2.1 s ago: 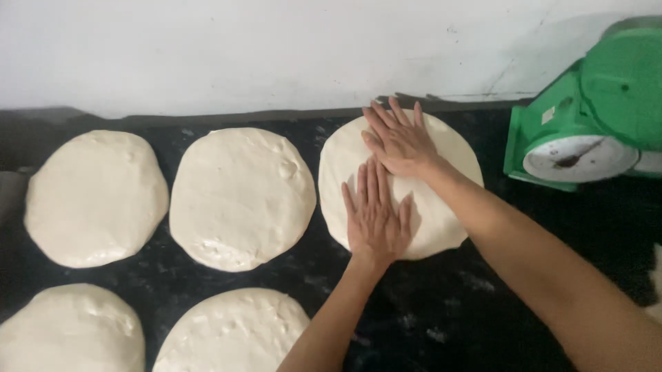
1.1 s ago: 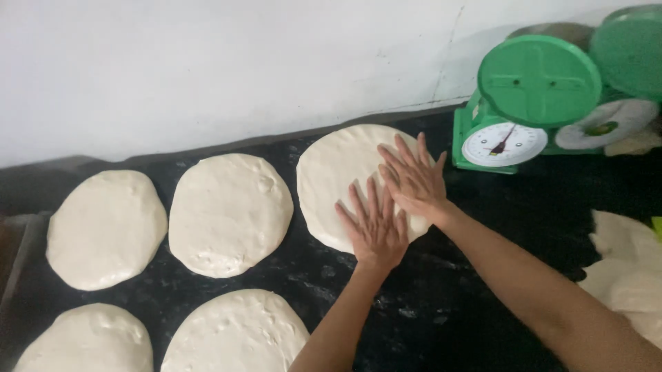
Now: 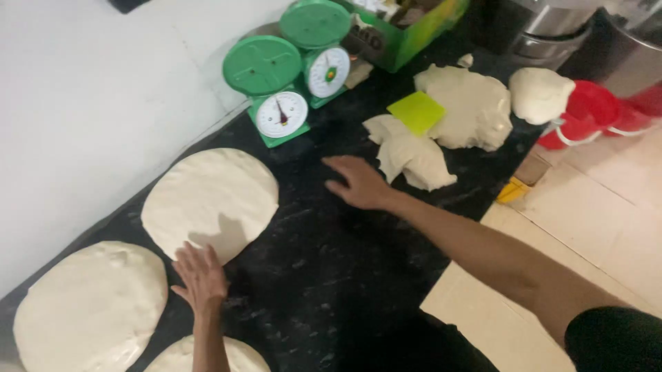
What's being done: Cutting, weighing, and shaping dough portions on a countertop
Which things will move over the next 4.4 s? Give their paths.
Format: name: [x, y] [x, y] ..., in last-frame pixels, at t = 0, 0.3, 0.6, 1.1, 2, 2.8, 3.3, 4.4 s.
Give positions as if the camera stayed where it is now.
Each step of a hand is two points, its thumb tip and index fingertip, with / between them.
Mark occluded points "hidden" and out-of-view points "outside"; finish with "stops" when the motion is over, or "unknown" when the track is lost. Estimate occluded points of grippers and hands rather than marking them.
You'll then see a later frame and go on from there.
lime green dough scraper: [416, 112] [416, 112] [391, 125] [381, 111] [356, 139] [390, 140] [477, 170] [399, 160]
ragged medium dough piece: [411, 154] [411, 154] [411, 154] [407, 160] [413, 158] [413, 164] [408, 172] [380, 168]
left hand: [208, 249]/[184, 244] [292, 209]/[272, 197] [403, 165]/[390, 151] [412, 158]/[392, 140] [412, 130]/[396, 116] [416, 135]/[395, 129] [418, 141]/[391, 134] [390, 132]/[372, 140]
right hand: [328, 184]/[323, 161] [429, 103]/[439, 84] [421, 108]/[433, 81] [413, 94]/[410, 82] [377, 127]/[372, 124] [402, 131]/[404, 124] [478, 153]/[493, 151] [401, 141]/[403, 143]

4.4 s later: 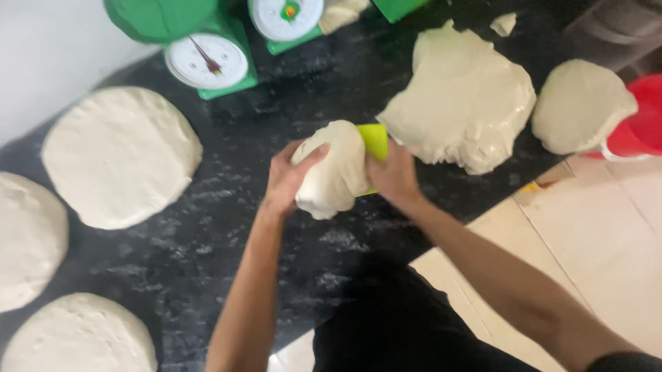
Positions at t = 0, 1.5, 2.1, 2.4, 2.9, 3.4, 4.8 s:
lime green dough scraper: [370, 153] [376, 177] [370, 137] [363, 84] [332, 57] stops
large round dough lump: [581, 106] [581, 106] [581, 106] [581, 106] [581, 106] [569, 118] [281, 238]
ragged medium dough piece: [331, 168] [341, 206] [281, 241] [287, 228] [287, 228] [287, 228] hidden
left hand: [333, 147]/[318, 140] [354, 210]/[306, 188] [261, 221]/[232, 205] [269, 205]/[263, 181] [595, 84]/[583, 61] [631, 65]/[571, 87] [236, 251]/[218, 253]
right hand: [359, 148]/[366, 147] [365, 174]/[379, 177] [356, 128]/[374, 124] [376, 82]/[382, 70] [658, 98]/outside [623, 76]/[608, 81] [248, 201]/[248, 198]

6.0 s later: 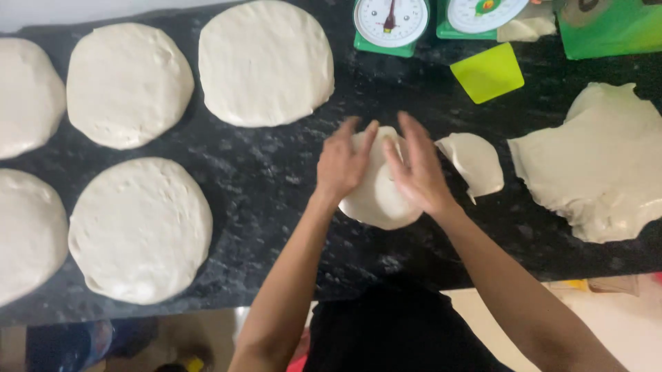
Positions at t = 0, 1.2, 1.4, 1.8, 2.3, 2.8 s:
large round dough lump: [381, 179] [412, 68] outside outside outside outside
left hand: [376, 123]/[359, 118] outside/[365, 12] outside outside outside outside
right hand: [385, 144]/[401, 118] outside/[429, 6] outside outside outside [523, 19]/[516, 58]

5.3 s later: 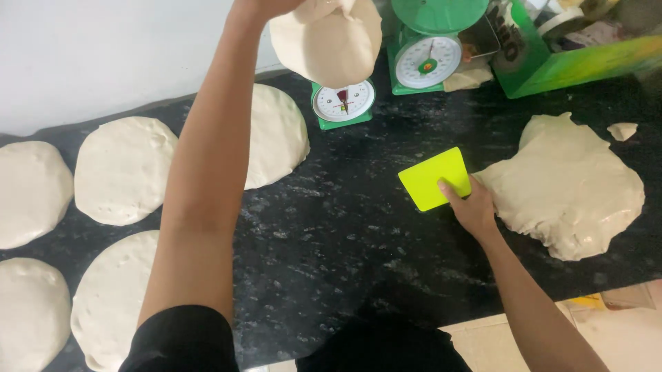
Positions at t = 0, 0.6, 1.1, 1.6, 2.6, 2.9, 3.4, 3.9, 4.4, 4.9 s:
lime green dough scraper: [434, 179] [471, 227] [517, 176] [492, 170] [432, 202] [432, 201] [432, 203] [438, 205] [427, 166] [427, 166]
large round dough lump: [327, 37] [327, 37] [327, 37] [327, 37] [327, 37] [327, 37] [327, 37] [327, 37] [327, 37] [304, 25]
small dough offcut: hidden hidden [431, 141] [448, 184] hidden hidden hidden [343, 26] [361, 237] [361, 237]
right hand: [434, 184]/[451, 188] [471, 216]/[465, 212] [524, 169]/[539, 170] [500, 169]/[508, 168] [427, 193]/[441, 201] [428, 195]/[441, 200] [429, 194]/[441, 200] [437, 195]/[440, 199] [426, 119]/[444, 99] outside

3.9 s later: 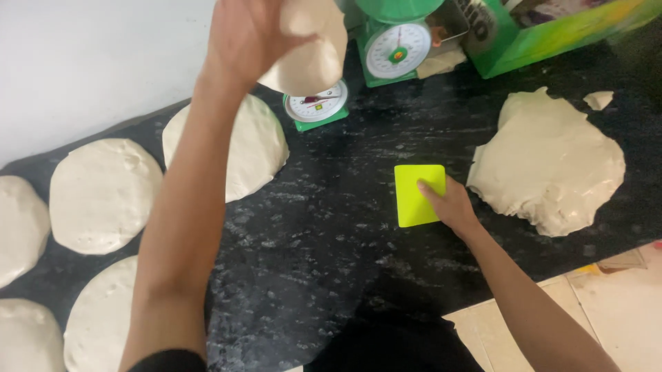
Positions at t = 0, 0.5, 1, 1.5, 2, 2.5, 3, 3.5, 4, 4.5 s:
lime green dough scraper: [420, 194] [431, 144] stops
large round dough lump: [304, 46] [304, 46] [258, 24] outside [332, 130] [342, 229] [341, 237] [324, 255] [317, 241] [308, 251]
small dough offcut: [300, 21] [350, 234] [350, 234] [350, 234] [350, 234] hidden hidden hidden hidden hidden
left hand: [315, 37]/outside [287, 151]/[275, 140] outside/[231, 4] outside unknown
right hand: [420, 182]/[425, 186] [400, 107]/[416, 84] outside outside unknown

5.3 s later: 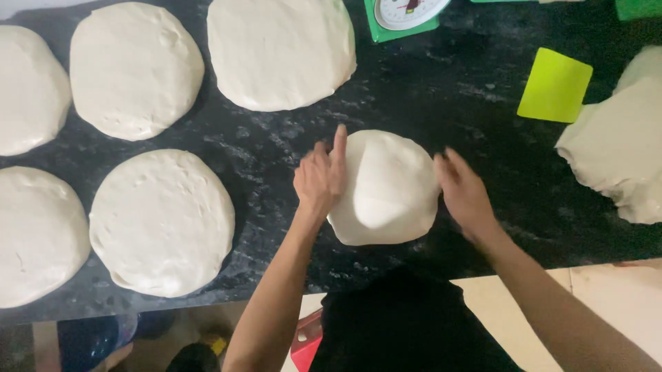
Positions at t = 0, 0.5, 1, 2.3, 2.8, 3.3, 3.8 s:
large round dough lump: [383, 187] [377, 178] [369, 189] [314, 187] [324, 221] [330, 233] [320, 237]
left hand: [348, 128]/[333, 149] [313, 146]/[349, 171] [359, 134]/[348, 160] [295, 139]/[285, 140] [274, 215]/[275, 225] [308, 187]/[308, 202] [282, 197]/[268, 188]
right hand: [428, 158]/[443, 151] [404, 119]/[394, 153] [360, 145]/[359, 136] [346, 187]/[359, 174] [340, 163]/[350, 164] [349, 229]/[373, 207] [376, 234]/[412, 215]

